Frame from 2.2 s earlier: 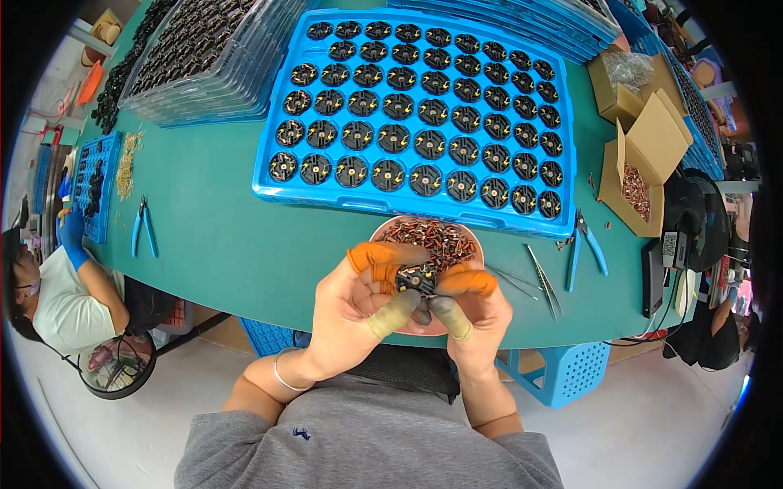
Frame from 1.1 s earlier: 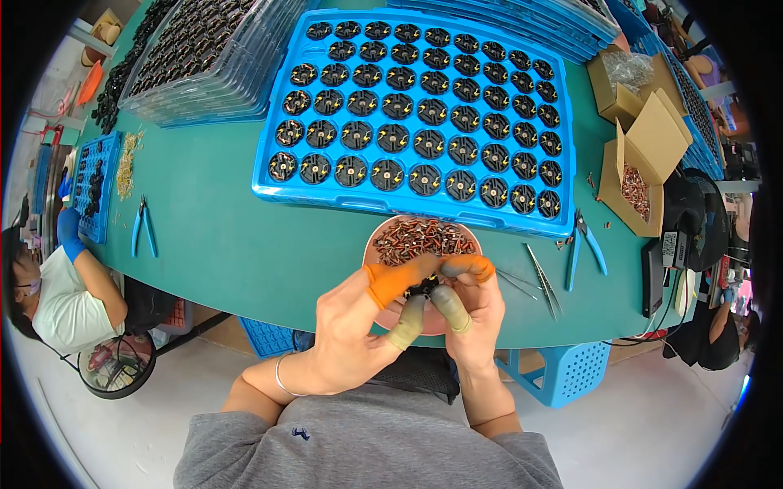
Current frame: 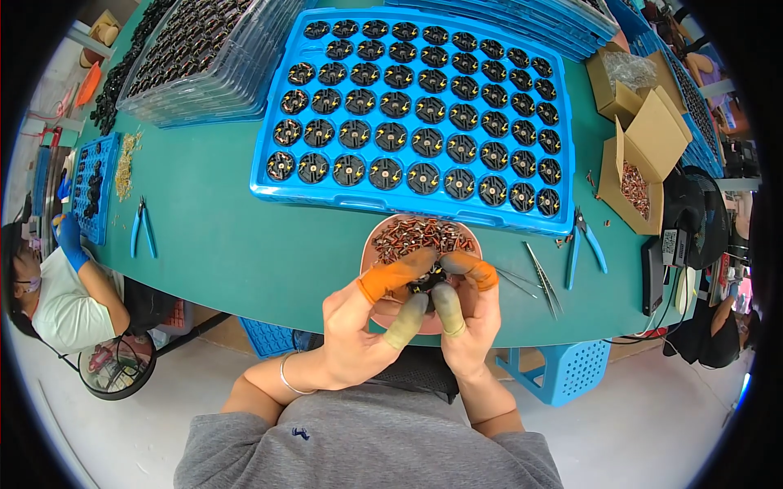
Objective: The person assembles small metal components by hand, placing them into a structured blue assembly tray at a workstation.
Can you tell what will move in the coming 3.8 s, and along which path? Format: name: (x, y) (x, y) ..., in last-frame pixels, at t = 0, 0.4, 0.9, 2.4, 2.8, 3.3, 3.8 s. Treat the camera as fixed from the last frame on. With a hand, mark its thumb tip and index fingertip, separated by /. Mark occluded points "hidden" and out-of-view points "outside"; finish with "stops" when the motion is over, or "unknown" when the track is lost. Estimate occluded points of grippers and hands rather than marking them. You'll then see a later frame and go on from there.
left hand: (413, 298)/(414, 261) (413, 297)/(412, 261) (413, 292)/(414, 251) (411, 295)/(417, 245) (409, 293)/(403, 244) (411, 297)/(414, 252) (405, 290)/(416, 247)
right hand: (430, 295)/(449, 259) (445, 288)/(449, 257) (440, 289)/(447, 258) (431, 276)/(458, 234) (448, 285)/(461, 232) (448, 292)/(462, 243) (444, 290)/(458, 242)

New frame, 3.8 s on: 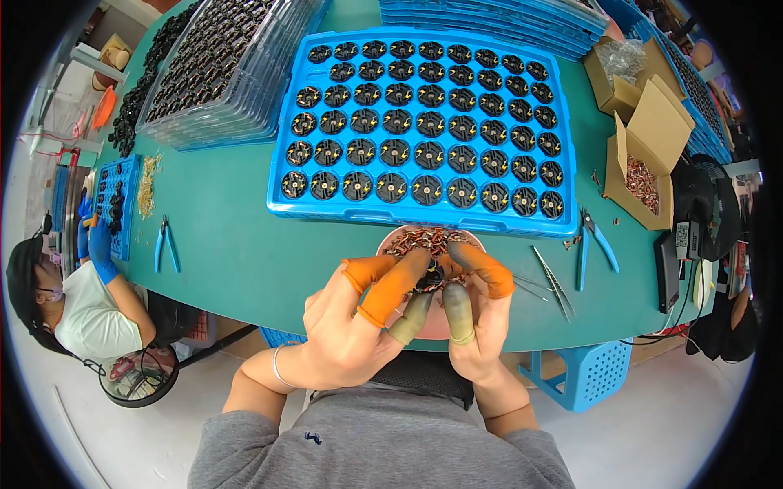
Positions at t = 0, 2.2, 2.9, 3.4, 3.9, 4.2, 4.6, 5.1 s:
black round plastic disc with metal contacts: (429, 276) hidden (314, 74) stops
black round plastic disc with metal contacts: (319, 54) hidden (386, 290) (399, 298) (403, 302) (403, 302) (403, 303) (399, 307)
left hand: (411, 295)/(416, 253) (319, 46)/(311, 38) (388, 289)/(404, 276) (426, 300)/(427, 280) (432, 299)/(426, 282) (425, 310)/(424, 296) stops
right hand: (447, 294)/(457, 247) (442, 293)/(439, 273) (452, 293)/(453, 275) (459, 293)/(461, 275) (446, 301)/(453, 281) (441, 307)/(447, 288) stops

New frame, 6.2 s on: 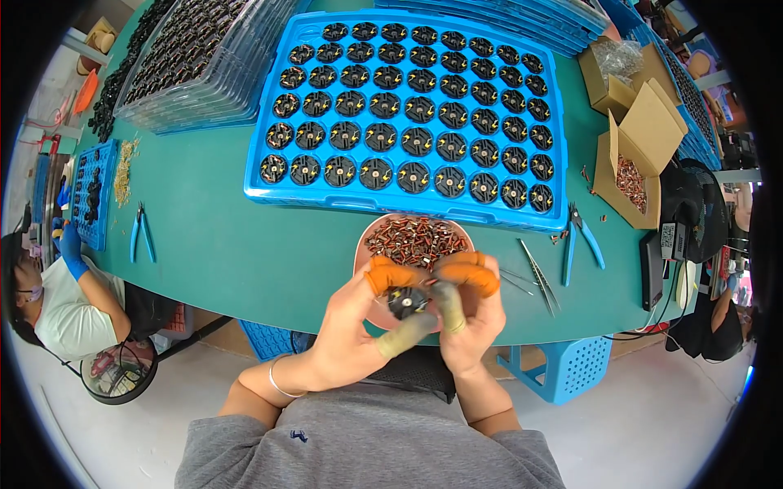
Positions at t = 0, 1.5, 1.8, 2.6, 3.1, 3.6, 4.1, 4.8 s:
black round plastic disc with metal contacts: (407, 301) (403, 276) (405, 278) (406, 286) (412, 292) (418, 284) (418, 279) (412, 277)
small copper coil component: (428, 282) (416, 290) (417, 291) (417, 299) hidden hidden hidden hidden
left hand: (419, 310)/(420, 281) (407, 293)/(396, 251) (406, 294)/(396, 252) (403, 302)/(399, 258) (410, 312)/(404, 268) (410, 308)/(404, 262) (406, 298)/(409, 260) (408, 294)/(400, 257)
right hand: (431, 287)/(445, 271) (421, 301)/(436, 287) (423, 297)/(437, 286) (418, 303)/(435, 291) (426, 309)/(443, 280) (424, 304)/(447, 264) (423, 295)/(443, 260) (423, 293)/(442, 262)

